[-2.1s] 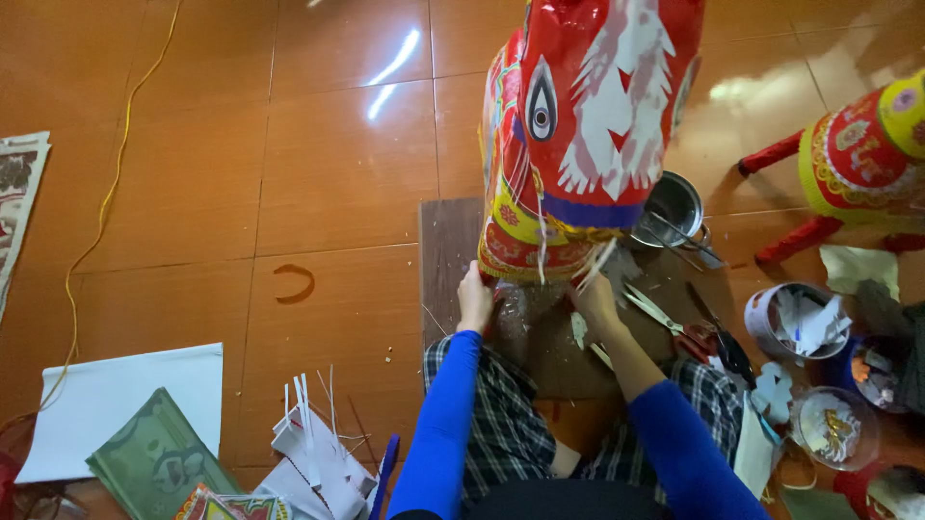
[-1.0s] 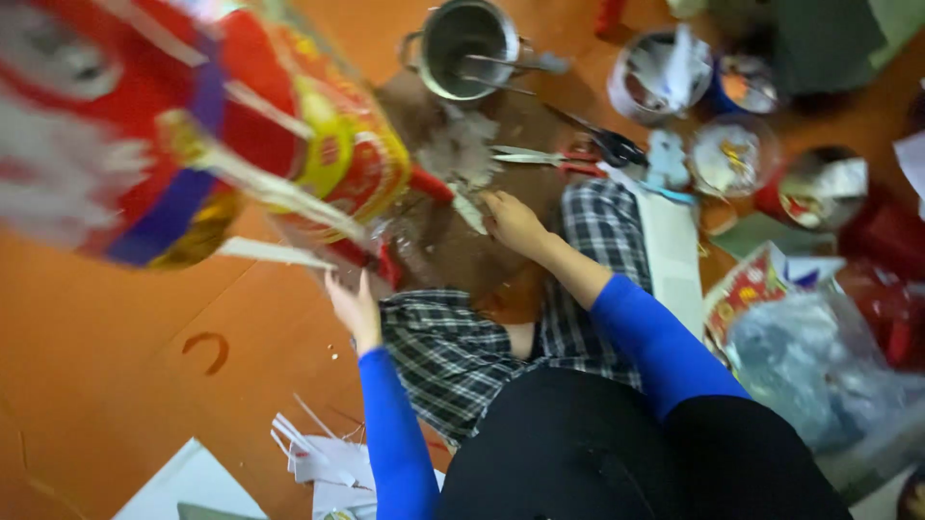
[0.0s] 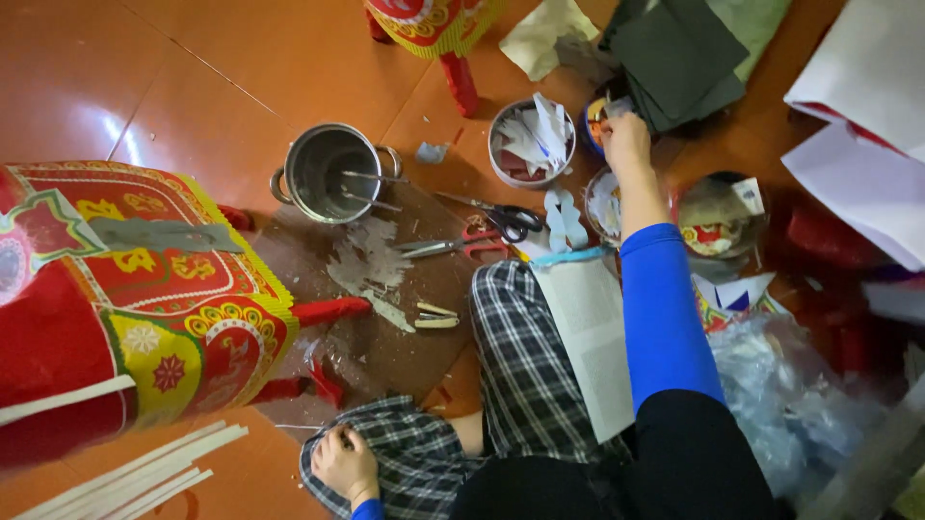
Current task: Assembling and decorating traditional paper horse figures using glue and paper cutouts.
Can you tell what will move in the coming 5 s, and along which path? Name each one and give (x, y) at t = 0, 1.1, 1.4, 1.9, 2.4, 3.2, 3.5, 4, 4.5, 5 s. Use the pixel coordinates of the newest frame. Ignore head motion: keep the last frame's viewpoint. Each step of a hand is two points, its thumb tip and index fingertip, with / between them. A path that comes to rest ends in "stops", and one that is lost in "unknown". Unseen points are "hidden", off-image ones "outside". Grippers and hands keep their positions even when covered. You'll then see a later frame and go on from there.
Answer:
orange paper flower: (600, 127) (445, 331) (396, 380) (377, 400) (378, 398) (357, 398) (355, 385) (349, 398) (350, 394) (320, 382)
orange paper flower: hidden hidden hidden hidden (333, 466) (417, 365) (434, 344) (443, 352) stops
wooden glue stick: (371, 201) (371, 201) (371, 201) (371, 201) (371, 201) (371, 201) (371, 201) (346, 169) (347, 225) (352, 284)
left hand: (348, 427)/(345, 426) (425, 363)/(407, 343) (397, 389)/(379, 377) (369, 414)/(354, 404) (372, 411)/(368, 407) (358, 405)/(354, 396) (361, 393)/(341, 391) (343, 405)/(348, 394) (350, 400)/(348, 389) (325, 393)/(316, 379)
right hand: (604, 132)/(604, 128) (453, 324)/(448, 317) (413, 368)/(409, 358) (394, 404)/(392, 390) (390, 394)/(390, 390) (444, 343)/(439, 332) (468, 322)/(463, 317) (375, 172)/(371, 168) (387, 228)/(379, 210) (391, 268)/(386, 254)

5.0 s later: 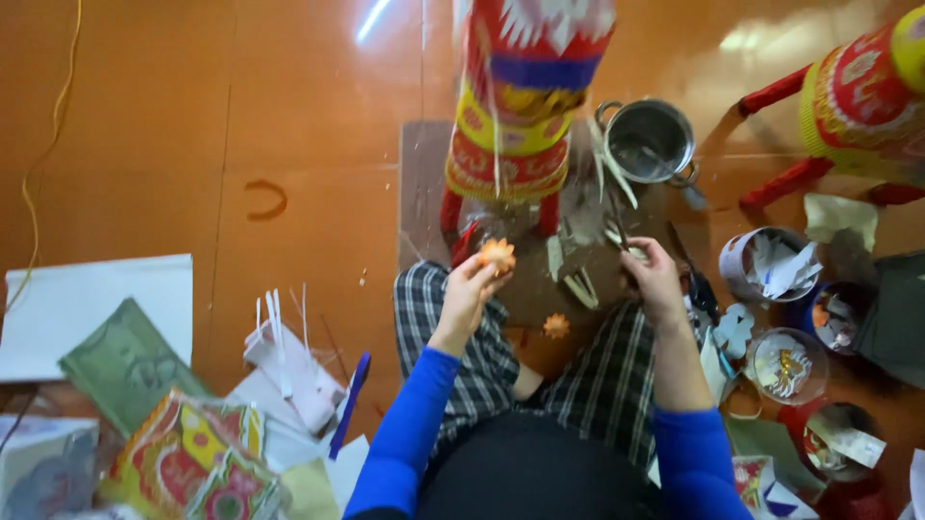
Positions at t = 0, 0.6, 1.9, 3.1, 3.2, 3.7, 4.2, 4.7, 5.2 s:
orange paper flower: (497, 256) (511, 258) (533, 262) (568, 218) (569, 207) (579, 8) outside outside outside
wooden glue stick: (619, 231) (538, 313) (651, 170) (665, 191) stops
left hand: (494, 264)/(494, 250) (498, 273)/(502, 257) (515, 272)/(528, 261) (566, 281)/(556, 249) (567, 268)/(551, 253) (564, 111)/(548, 64) outside outside outside
right hand: (623, 252)/(625, 241) (581, 345)/(572, 329) (660, 210)/(666, 183) (562, 273)/(556, 277) (562, 268)/(557, 272) (596, 41)/(623, 52) outside outside outside

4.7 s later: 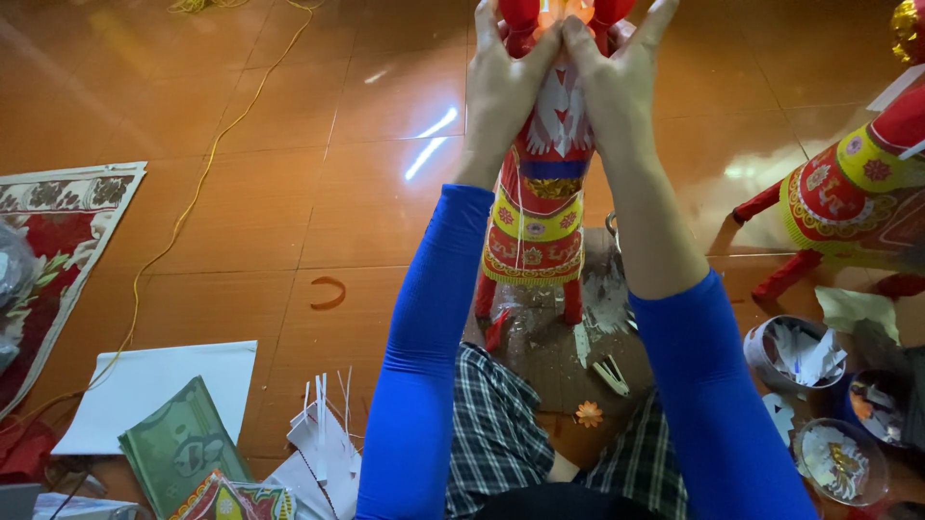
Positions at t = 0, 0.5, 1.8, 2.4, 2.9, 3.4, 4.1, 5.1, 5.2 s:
paper horse with white painted face: (542, 181) (542, 181) (531, 161) (747, 19) (807, 27) (791, 105) stops
paper horse with plain red face: (860, 195) (860, 195) (860, 195) (860, 195) (860, 195) (860, 195) (919, 189) (670, 203) (615, 196)
orange paper flower: (564, 14) (560, 21) (478, 96) hidden hidden hidden hidden hidden hidden
left hand: (559, 35)/outside (542, 34)/outside (498, 303)/(485, 287) (560, 350)/(554, 356) (551, 347)/(545, 353) (556, 342)/(550, 349) (550, 347)/(544, 350) (570, 267)/(552, 225) (548, 267)/(527, 223)
right hand: (574, 25)/outside (576, 35)/outside (575, 314)/(573, 299) (660, 167)/(668, 159) (713, 173)/(726, 163) (722, 226)/(722, 235) (775, 276)/(788, 279) (642, 280)/(667, 255) (619, 283)/(633, 262)

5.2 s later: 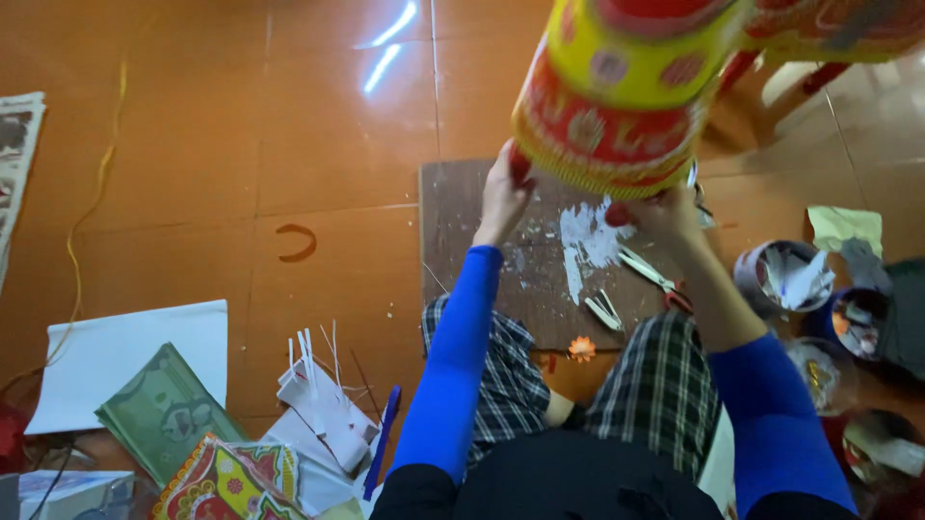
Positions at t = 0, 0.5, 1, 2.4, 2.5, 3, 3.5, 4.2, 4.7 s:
paper horse with plain red face: (622, 94) (558, 122) (545, 167) (525, 93) (525, 93) (525, 59) (527, 57) (551, 51) (561, 57)
wooden glue stick: (669, 198) (669, 198) (669, 198) (625, 213) (626, 220) (657, 58) (630, 103) outside outside
left hand: (540, 184)/(516, 135) (493, 256)/(482, 236) (463, 255)/(450, 246) (493, 285)/(490, 279) (490, 275)/(490, 269) (496, 119)/(487, 74) (508, 117)/(511, 78) (528, 106)/(544, 85) (560, 100)/(568, 73)
right hand: (622, 199)/(638, 173) (575, 196)/(574, 169) (564, 239)/(567, 214) (630, 233)/(628, 225) (645, 216)/(638, 210) (712, 132)/(699, 104) (679, 147)/(669, 126) outside outside/(723, 1)

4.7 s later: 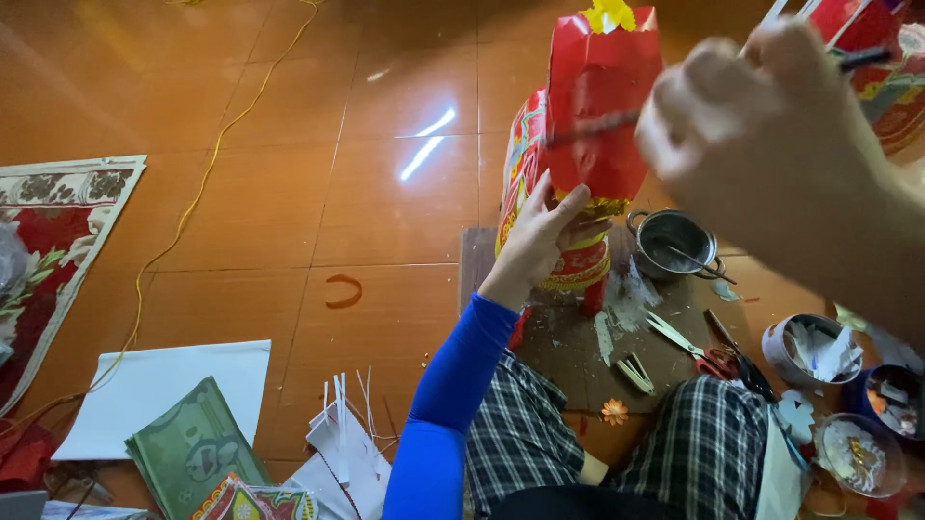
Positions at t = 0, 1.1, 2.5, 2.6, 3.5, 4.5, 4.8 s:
paper horse with plain red face: (578, 159) (577, 153) (570, 167) (573, 166) (492, 188) (575, 143) (576, 145)
wooden glue stick: (629, 120) (697, 179) (679, 127) (663, 194) (649, 261) (567, 246) (556, 254)
left hand: (580, 191)/(586, 171) (572, 183)/(573, 159) (564, 198)/(563, 170) (563, 199)/(561, 165) (511, 325)/(511, 309) (492, 184)/(552, 178) (491, 180)/(558, 178)
right hand: (682, 74)/(706, 127) (752, 191)/(736, 176) (727, 181)/(716, 167) (708, 236)/(702, 220) (640, 302)/(646, 290) (564, 297)/(559, 283) (558, 290)/(548, 279)

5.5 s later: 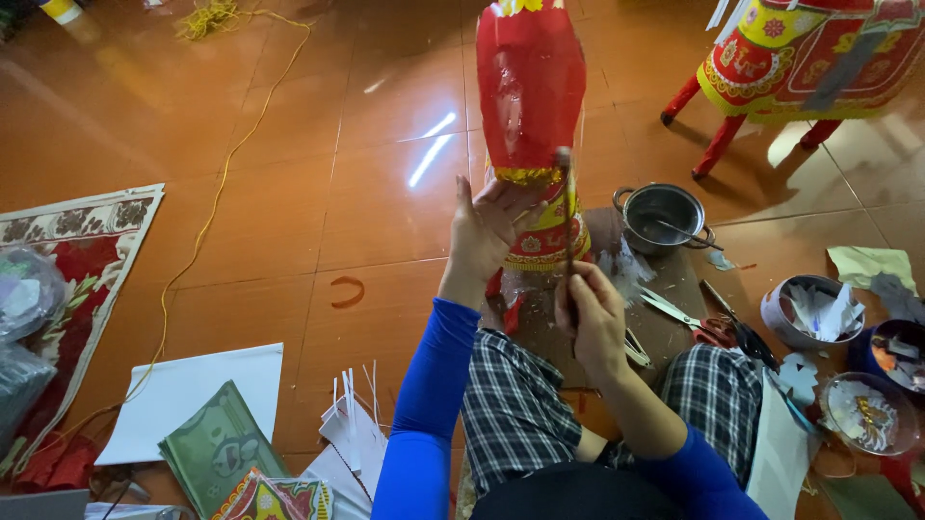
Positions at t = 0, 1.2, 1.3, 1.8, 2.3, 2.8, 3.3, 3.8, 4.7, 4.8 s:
paper horse with plain red face: (532, 137) (507, 148) (500, 151) (490, 157) (495, 165) (485, 191) (569, 165) (571, 173) (562, 191) (575, 181)
wooden glue stick: (568, 238) (566, 222) (584, 195) (557, 166) (608, 196) (607, 226) (687, 169) (474, 93) hidden hidden
left hand: (453, 175)/(514, 172) (489, 207)/(490, 178) (491, 202)/(490, 181) (485, 204)/(483, 194) (517, 202)/(508, 194) (477, 316)/(471, 304) (491, 297)/(485, 290) (516, 286)/(499, 278) (507, 286)/(503, 284) (505, 291)/(502, 292)
right hand: (577, 278)/(561, 267) (561, 267)/(564, 257) (582, 243)/(584, 230) (572, 207)/(574, 198) (619, 222)/(610, 217) (613, 252)/(614, 239) (710, 174)/(712, 159) (556, 57)/(550, 61) (490, 88)/(475, 85) (531, 120)/(515, 112)

